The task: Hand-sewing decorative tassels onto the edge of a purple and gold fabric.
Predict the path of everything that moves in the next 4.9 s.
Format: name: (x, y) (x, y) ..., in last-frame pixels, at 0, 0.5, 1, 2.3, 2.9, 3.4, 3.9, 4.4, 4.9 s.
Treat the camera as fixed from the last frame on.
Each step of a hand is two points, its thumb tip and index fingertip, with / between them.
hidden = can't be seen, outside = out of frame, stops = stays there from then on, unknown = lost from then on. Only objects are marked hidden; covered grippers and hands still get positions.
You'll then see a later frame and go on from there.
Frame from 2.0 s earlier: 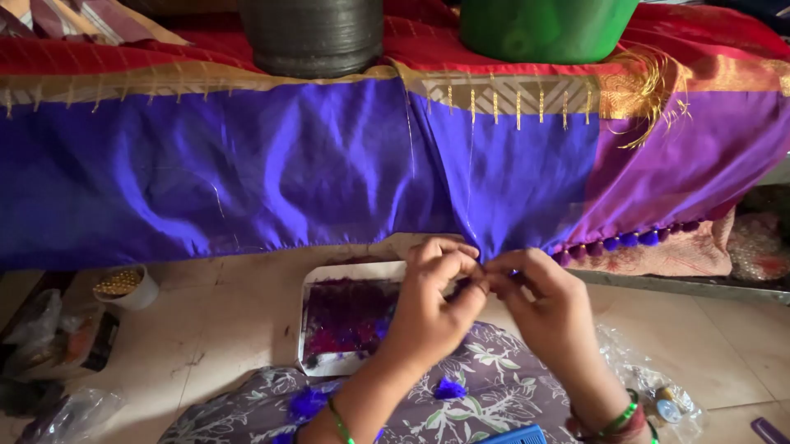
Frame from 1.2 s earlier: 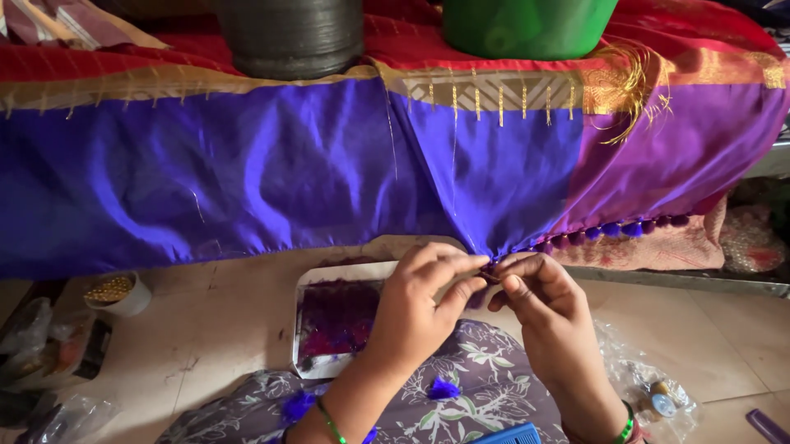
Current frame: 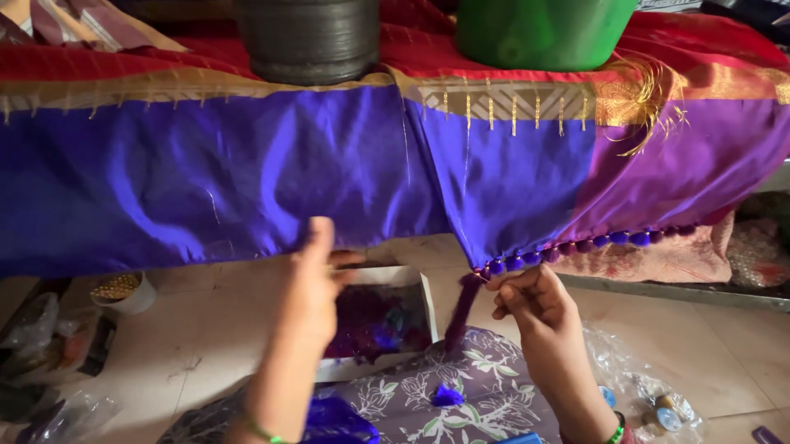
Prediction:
purple, red and gold silk saree: (395, 158) (358, 173) (357, 172) (375, 156) (370, 160) (355, 163) (370, 175) stops
magenta silk thread bundle on a needle: (462, 311) (469, 298) (454, 285) (452, 304) (448, 309) (439, 311) (450, 304) (452, 317) (444, 311)
black-handled scissors: hidden hidden hidden outside (535, 396) (538, 345) (609, 338) (556, 289) (547, 298)
left hand: (327, 227)/(340, 230) (290, 285)/(304, 307) (408, 249)/(395, 281) (462, 275)/(460, 277) (454, 270)/(448, 270) (432, 278)/(428, 280) (462, 272)/(453, 281) (458, 279)/(470, 281) (444, 282)/(457, 282)
right hand: (506, 288)/(504, 286) (512, 261)/(510, 259) (496, 270)/(495, 267) (504, 434)/(496, 426) unknown

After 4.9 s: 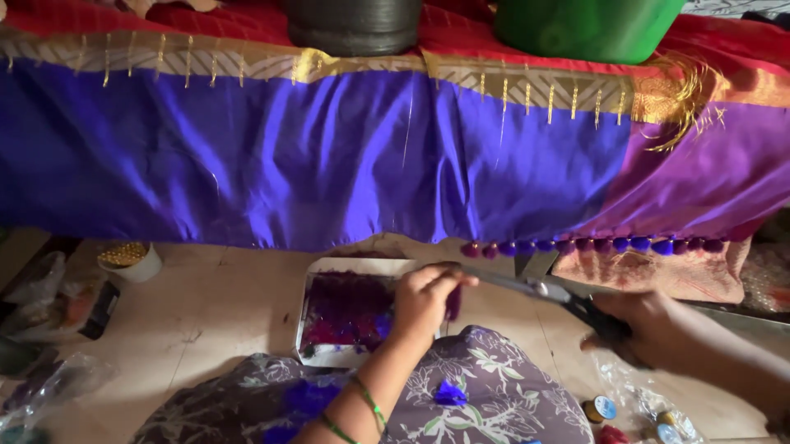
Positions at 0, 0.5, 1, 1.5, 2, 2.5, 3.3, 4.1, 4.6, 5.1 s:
purple, red and gold silk saree: (401, 150) (401, 150) (401, 150) (401, 150) (401, 150) (420, 152) (417, 148) (414, 156) (405, 147) (405, 148)
magenta silk thread bundle on a needle: (453, 301) (431, 310) (381, 321) (398, 314) (490, 299) (459, 309) (460, 317) (494, 266) (467, 279) (454, 266)
black-handled scissors: (558, 296) hidden hidden hidden hidden hidden hidden hidden hidden outside
left hand: (456, 273)/(468, 274) (443, 278)/(458, 287) (357, 268)/(373, 269) (407, 332)/(406, 294) (409, 317)/(412, 313) (460, 256)/(465, 270) (462, 272)/(464, 275) (485, 270)/(484, 287) (470, 252)/(481, 269) (453, 243)/(469, 252)
right hand: (582, 348)/(602, 329) outside/(520, 427) (445, 357)/(435, 353) (411, 327)/(409, 319) (584, 262)/(579, 263) (481, 290)/(475, 294) (481, 289)/(472, 293) (518, 263)/(527, 247) (511, 249)/(515, 249) (534, 226)/(542, 231)

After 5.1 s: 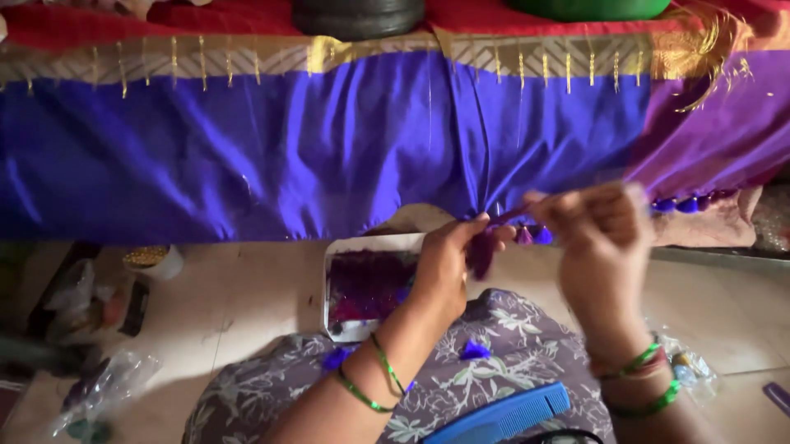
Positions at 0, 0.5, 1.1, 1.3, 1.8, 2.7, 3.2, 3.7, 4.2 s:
purple, red and gold silk saree: (428, 126) (426, 123) (434, 124) (432, 126) (431, 129) (443, 130) (443, 127) stops
magenta silk thread bundle on a needle: (485, 244) (633, 247) (507, 304) (486, 278) (499, 284) (495, 292) (522, 287) (513, 273) (516, 247)
left hand: (479, 219)/(495, 227) (484, 222)/(491, 234) (503, 238)/(498, 250) (500, 239)/(495, 250) (502, 241)/(497, 249) (517, 229)/(525, 240) (532, 232)/(534, 249) (515, 223)/(525, 232) (509, 218)/(523, 224)
right hand: (567, 197)/(576, 201) (739, 194)/(750, 192) (524, 261)/(517, 261) (514, 254)/(507, 262) (516, 257)/(508, 257) (533, 242)/(529, 241) (565, 233)/(570, 220) (566, 212)/(574, 210) (626, 162)/(640, 157)

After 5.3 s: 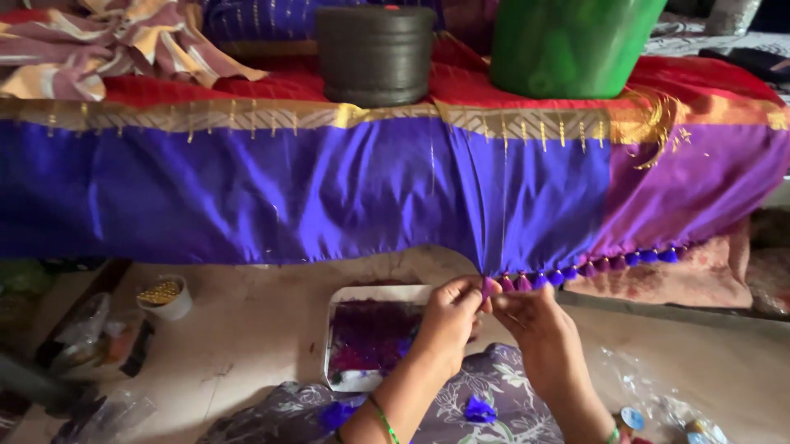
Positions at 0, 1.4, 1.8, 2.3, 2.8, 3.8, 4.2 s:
purple, red and gold silk saree: (432, 179) (452, 178) (443, 176) (441, 179) (440, 183) (443, 199) (440, 203)
magenta silk thread bundle on a needle: (486, 296) (492, 308) (489, 291) (483, 295) (482, 314) (508, 337) (512, 322)
blue plastic comb: hidden (593, 437) (595, 320) (578, 317) (579, 414) hidden hidden
left hand: (485, 286)/(494, 293) (505, 270)/(506, 280) (498, 268)/(502, 278) (493, 270)/(495, 280) (492, 278)/(499, 294) (506, 298)/(511, 309) (505, 298)/(509, 300)
right hand: (552, 284)/(508, 291) (577, 412)/(551, 375) (575, 328)/(539, 296) (549, 335)/(521, 317) (525, 405)/(504, 392) (511, 320)/(495, 330) (526, 324)/(524, 315)

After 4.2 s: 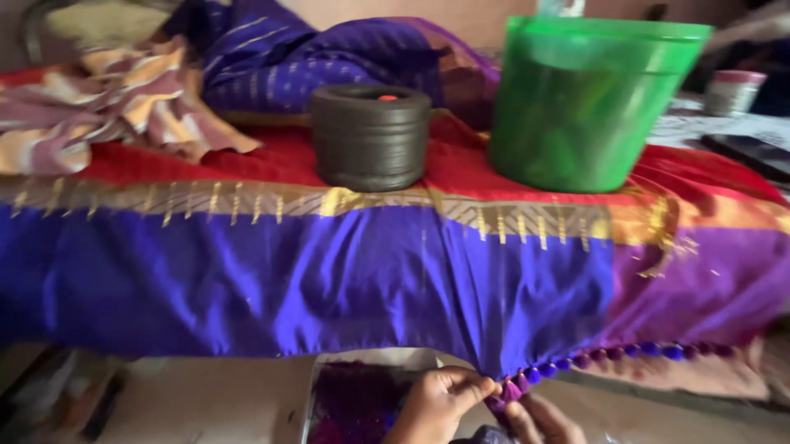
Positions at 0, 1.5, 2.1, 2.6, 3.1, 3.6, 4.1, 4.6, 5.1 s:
purple, red and gold silk saree: (422, 274) (432, 280) (423, 276) (427, 270) (428, 269) (425, 269) (428, 268) (433, 268) (449, 266)
magenta silk thread bundle on a needle: (497, 407) (475, 409) (484, 405) (466, 399) (474, 430) (473, 419) (472, 397) (460, 402) (459, 409)
strand of gold thread: hidden (682, 288) (563, 319) (602, 300) (546, 338) (563, 349) (564, 350) (504, 389) (474, 372)
left hand: (488, 386)/(493, 387) (487, 385)/(488, 392) (478, 385)/(488, 395) (456, 365)/(464, 371) (472, 387)/(484, 389) (468, 376)/(478, 383) (466, 376)/(475, 383) (468, 385)/(472, 394) (465, 384)/(474, 391)
right hand: (513, 406)/(512, 394) (691, 316)/(686, 307) outside/(491, 436) outside (482, 431)/(478, 388) (482, 443)/(492, 414) outside/(495, 422) (497, 405)/(496, 396) (490, 359)/(481, 353)

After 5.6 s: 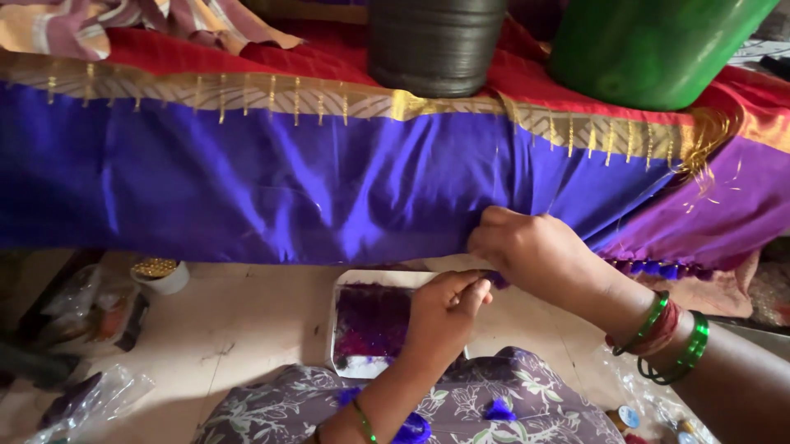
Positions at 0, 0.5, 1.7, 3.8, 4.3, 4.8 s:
purple, red and gold silk saree: (490, 179) (487, 175) (478, 175) (463, 183) stops
magenta silk thread bundle on a needle: (494, 281) (468, 324) hidden hidden hidden hidden
strand of gold thread: (481, 269) (498, 292) hidden hidden hidden hidden
left hand: (485, 285)/(487, 281) (486, 289)/(487, 288) (481, 286)/(477, 285) (491, 289)/(482, 286) (491, 291)/(482, 289) (496, 297)/(491, 297)
right hand: (487, 268)/(479, 257) (496, 277)/(497, 262) (685, 211)/(683, 208) unknown

